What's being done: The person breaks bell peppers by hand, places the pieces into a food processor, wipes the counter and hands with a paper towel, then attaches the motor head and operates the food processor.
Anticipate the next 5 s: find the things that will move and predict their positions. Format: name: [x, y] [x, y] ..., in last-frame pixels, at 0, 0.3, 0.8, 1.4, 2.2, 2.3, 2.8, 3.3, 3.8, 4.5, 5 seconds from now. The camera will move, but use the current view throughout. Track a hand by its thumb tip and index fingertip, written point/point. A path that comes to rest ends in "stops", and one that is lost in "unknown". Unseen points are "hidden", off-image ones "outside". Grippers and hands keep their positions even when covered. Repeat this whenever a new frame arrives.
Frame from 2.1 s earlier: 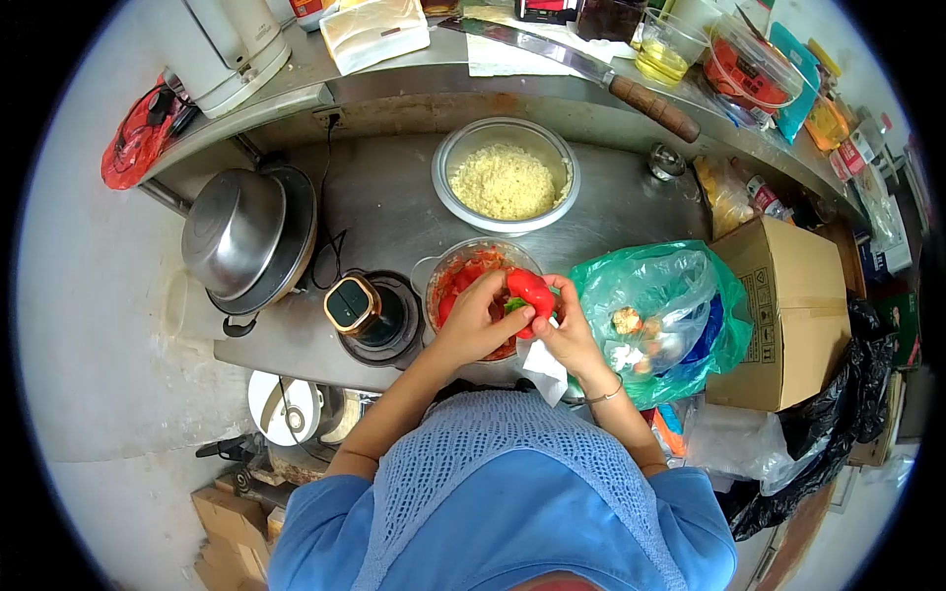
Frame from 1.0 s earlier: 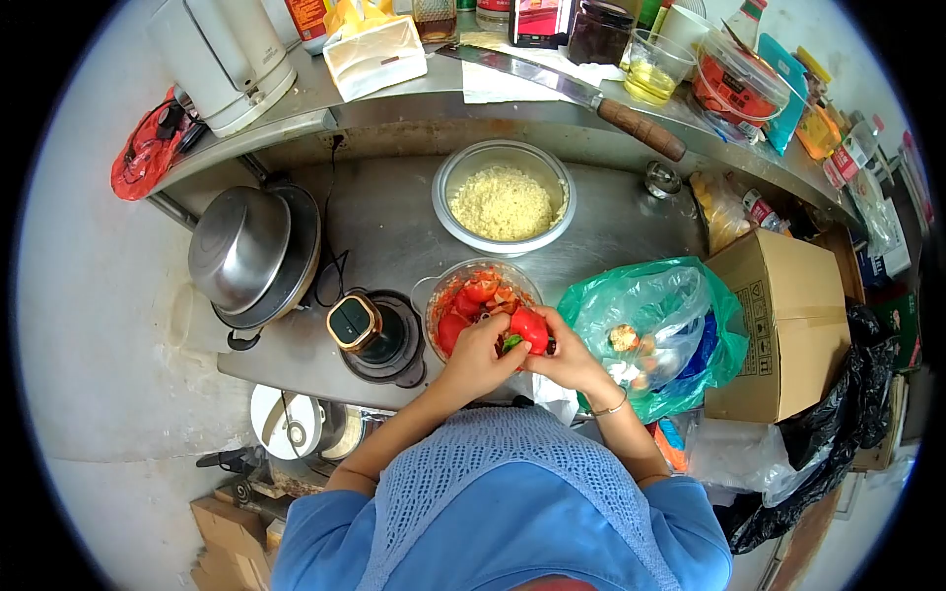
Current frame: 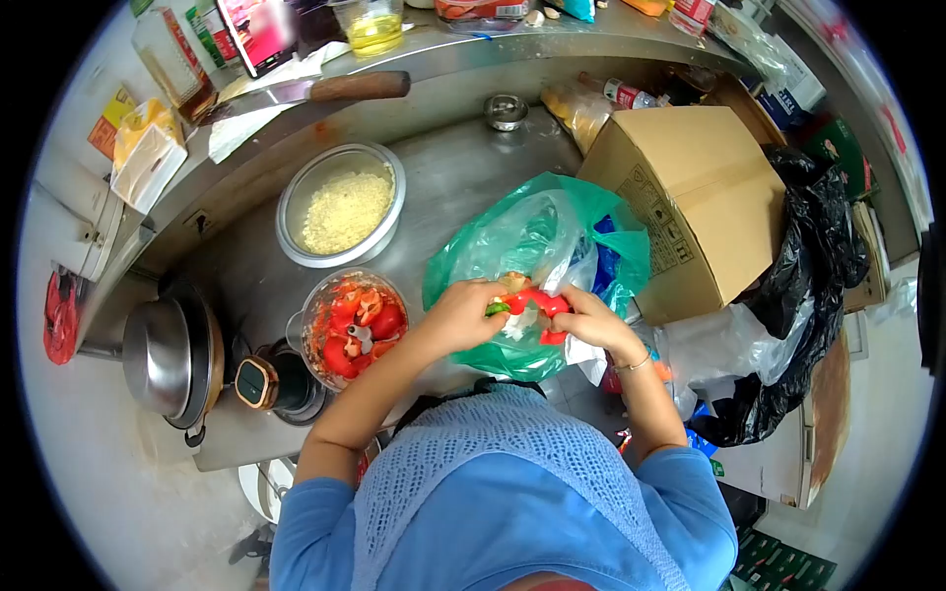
red bell pepper: [542, 307] [547, 304] [538, 296] [533, 295] [534, 301] [537, 301] [510, 301] [454, 309] [436, 320] [446, 345] [459, 282]
green pepper stem: [498, 307] [514, 302] [510, 304] [508, 304] [481, 296] [485, 293] hidden hidden hidden hidden hidden
white paper towel: [585, 358] [592, 355] [566, 346] [555, 345] [570, 349] [572, 349] [549, 354] [492, 359] [474, 361] [486, 360] [470, 337]
left hand: [510, 318]/[508, 299] [530, 316]/[531, 314] [522, 309]/[521, 290] [521, 306]/[514, 290] [498, 302]/[497, 283] [499, 296]/[495, 278] [468, 302]/[469, 282] [372, 326]/[366, 306] [430, 333]/[423, 302] [427, 335]/[433, 321] [392, 317]/[393, 302]
right hand: [552, 322]/[545, 306] [555, 324]/[540, 297] [527, 312]/[528, 291] [531, 301]/[531, 287] [537, 309]/[530, 296] [542, 307]/[535, 297] [514, 317]/[509, 287] [463, 331]/[453, 268] [439, 327]/[434, 297] [438, 315]/[425, 309] [469, 269]/[461, 259]

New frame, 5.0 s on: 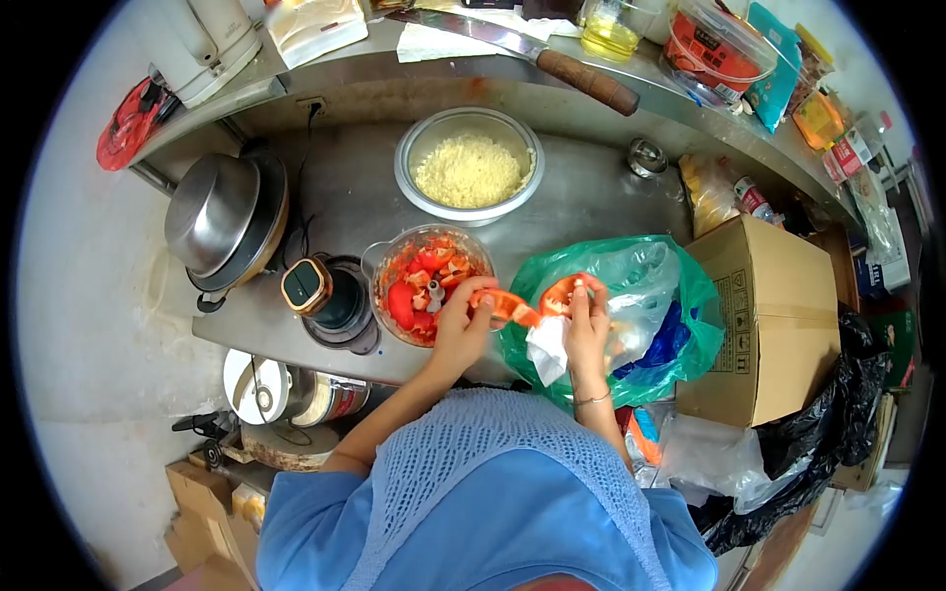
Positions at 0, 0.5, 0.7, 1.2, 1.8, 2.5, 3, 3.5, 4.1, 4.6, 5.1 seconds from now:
red bell pepper: [562, 295] [506, 301] [457, 299] hidden hidden hidden hidden hidden hidden hidden hidden
white paper towel: [547, 349] [510, 348] [475, 346] [427, 320] [543, 335] hidden hidden hidden hidden hidden hidden
green plastic bag of scraps: [621, 316] [621, 316] [621, 316] [621, 316] [621, 316] [622, 311] [614, 214] stops
left hand: [489, 297]/[495, 283] [371, 251]/[371, 242] [411, 260]/[408, 239] [423, 289]/[435, 273] [525, 302]/[564, 320] [587, 375]/[622, 336] [615, 277]/[629, 251] [559, 362]/[577, 343] [277, 303]/[285, 301] [300, 254]/[312, 256] [307, 253]/[305, 265]
right hand: [578, 289]/[573, 277] [511, 286]/[522, 273] [472, 287]/[478, 280] [440, 316]/[461, 276] [544, 345]/[553, 313] [652, 379]/[685, 367] [633, 255]/[662, 244] [567, 295]/[565, 269] [413, 357]/[405, 355] [345, 365]/[364, 317] [323, 355]/[360, 303]

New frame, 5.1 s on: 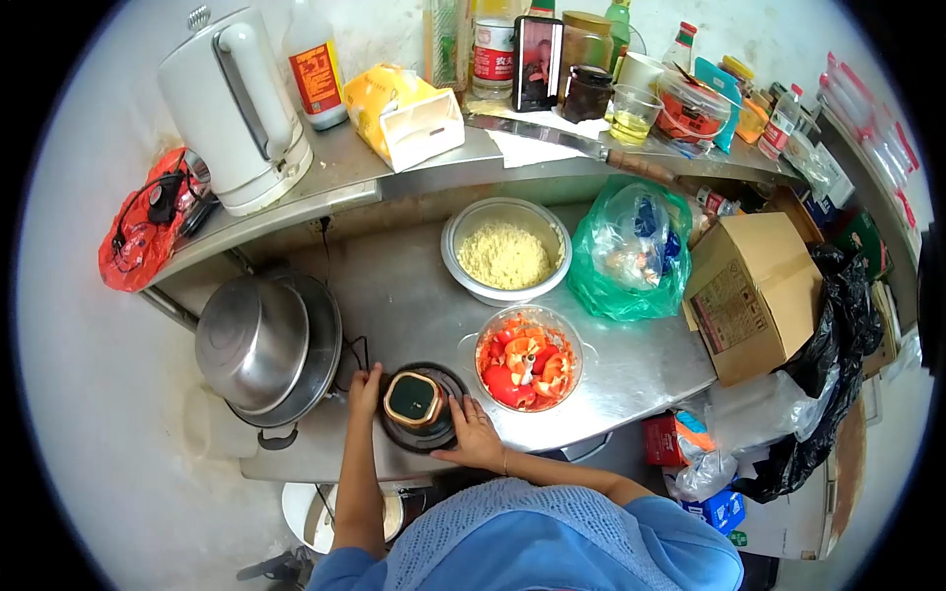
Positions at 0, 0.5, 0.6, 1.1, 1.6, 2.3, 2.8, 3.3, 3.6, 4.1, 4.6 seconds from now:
dark green and gold food processor motor head: [415, 402] [429, 416] [431, 419] [418, 442] [506, 378] [551, 327] [545, 330] [553, 326] [553, 323] [602, 310] [654, 310]
clear round food processor lid: [423, 409] [426, 426] [425, 429] [402, 431] [494, 379] [527, 355] [526, 356] [531, 353] [530, 354] [520, 352] [507, 341]
left hand: [377, 366]/[372, 379] [366, 414]/[376, 411] [366, 419]/[376, 415] [329, 438]/[346, 426] [405, 386]/[425, 373] [459, 345]/[467, 342] [462, 347]/[468, 344] [470, 349]/[473, 341] [467, 350]/[468, 339] [456, 349]/[468, 344] [439, 344]/[453, 360]
right hand: [436, 455]/[456, 397] [441, 453]/[459, 396] [442, 455]/[458, 398] [452, 464]/[443, 395] [541, 422]/[549, 326] [559, 376]/[559, 324] [556, 378]/[565, 306] [554, 374]/[574, 289] [550, 367]/[572, 288] [607, 355]/[608, 299] [674, 342]/[662, 298]

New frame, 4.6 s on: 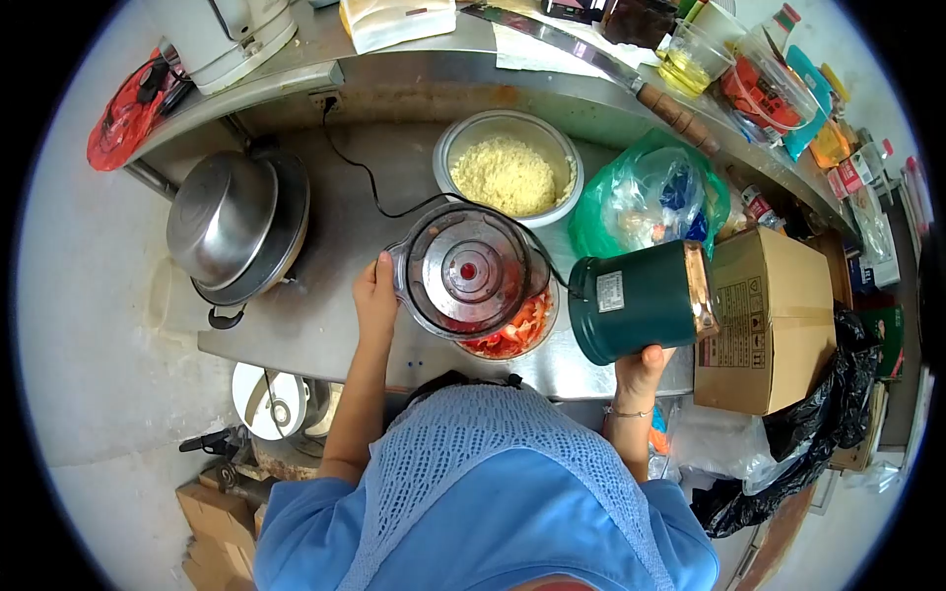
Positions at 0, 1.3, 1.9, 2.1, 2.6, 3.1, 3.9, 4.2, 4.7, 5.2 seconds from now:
dark green and gold food processor motor head: [640, 301] [623, 314] [618, 309] [579, 288] [510, 279] [503, 273] [510, 281] [522, 283] [528, 276] [528, 273]
clear round food processor lid: [466, 272] [497, 297] [497, 295] [495, 297] [509, 312] stops
left hand: [388, 255]/[400, 277] [457, 280]/[449, 268] [519, 331]/[504, 292] [497, 322]/[486, 288] [432, 300]/[414, 277] [424, 274]/[435, 275] [417, 284]/[430, 287] [409, 268]/[412, 251] [512, 282]/[519, 253] [512, 280]/[518, 251]
right hand: [649, 353]/[658, 290] [638, 358]/[643, 301] [624, 348]/[635, 293] [564, 333]/[603, 266] [498, 329]/[551, 244] [518, 317]/[473, 249] [500, 321]/[497, 240] [506, 302]/[533, 242] [518, 290]/[538, 245] [519, 292]/[540, 244]

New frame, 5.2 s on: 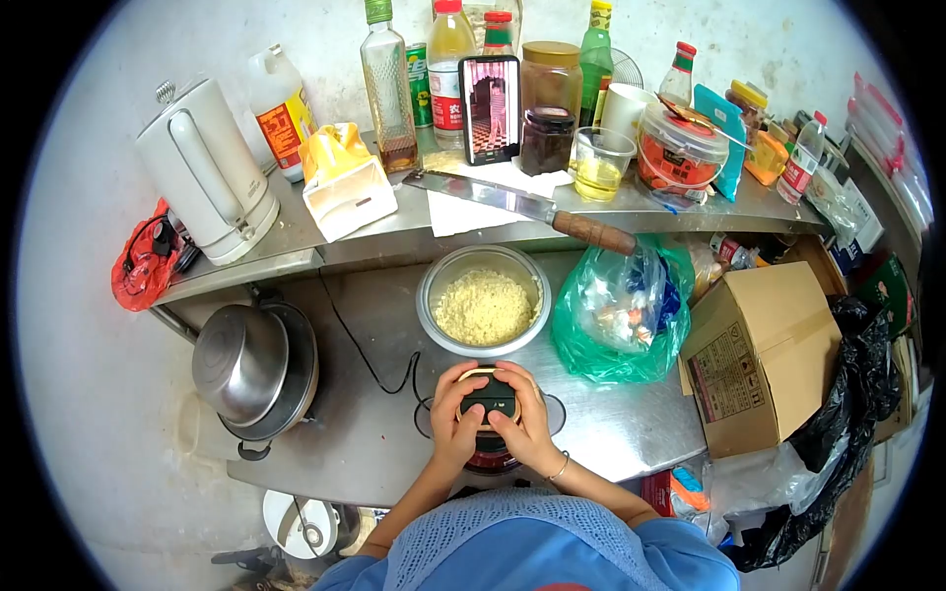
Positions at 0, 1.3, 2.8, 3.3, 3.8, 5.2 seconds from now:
white paper towel: hidden [301, 113] [568, 431] [616, 414] [541, 444] [617, 407]
left hand: [481, 407]/[484, 382] [279, 54]/[280, 79] [547, 382]/[597, 388] [576, 400]/[604, 396] [561, 389]/[563, 350] [599, 434]/[610, 405]
right hand: [491, 414]/[500, 373] [492, 415]/[502, 373] [564, 408]/[566, 408] [656, 388]/[600, 389] [546, 445]/[558, 392] [636, 435]/[607, 355]

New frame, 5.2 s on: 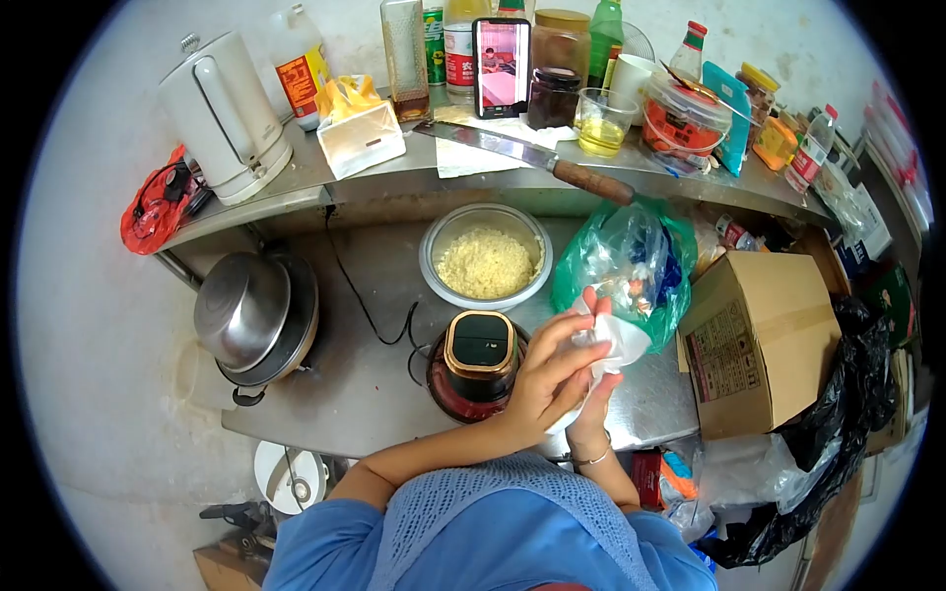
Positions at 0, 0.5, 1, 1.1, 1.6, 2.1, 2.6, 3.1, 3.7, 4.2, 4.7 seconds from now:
white paper towel: [608, 350] [592, 364] [598, 380] [599, 378] [579, 371] [566, 405] [652, 386] [565, 380] [432, 432] [354, 369] [380, 375]
left hand: [588, 376]/[600, 347] [602, 418]/[620, 375] [596, 396]/[598, 372] [591, 394]/[597, 370] [568, 373]/[577, 352] [550, 375]/[582, 398] [533, 409]/[548, 419] [474, 413]/[490, 417] [362, 438]/[378, 433] [306, 453]/[317, 445] [315, 442]/[326, 435]
right hand: [626, 377]/[600, 301] [584, 402]/[555, 357] [563, 384]/[553, 388] [570, 374]/[555, 381] [606, 359]/[575, 361] [561, 405]/[568, 389] [646, 396]/[657, 383] [549, 411]/[548, 390] [438, 441]/[438, 422] [349, 383]/[347, 372] [375, 401]/[371, 396]

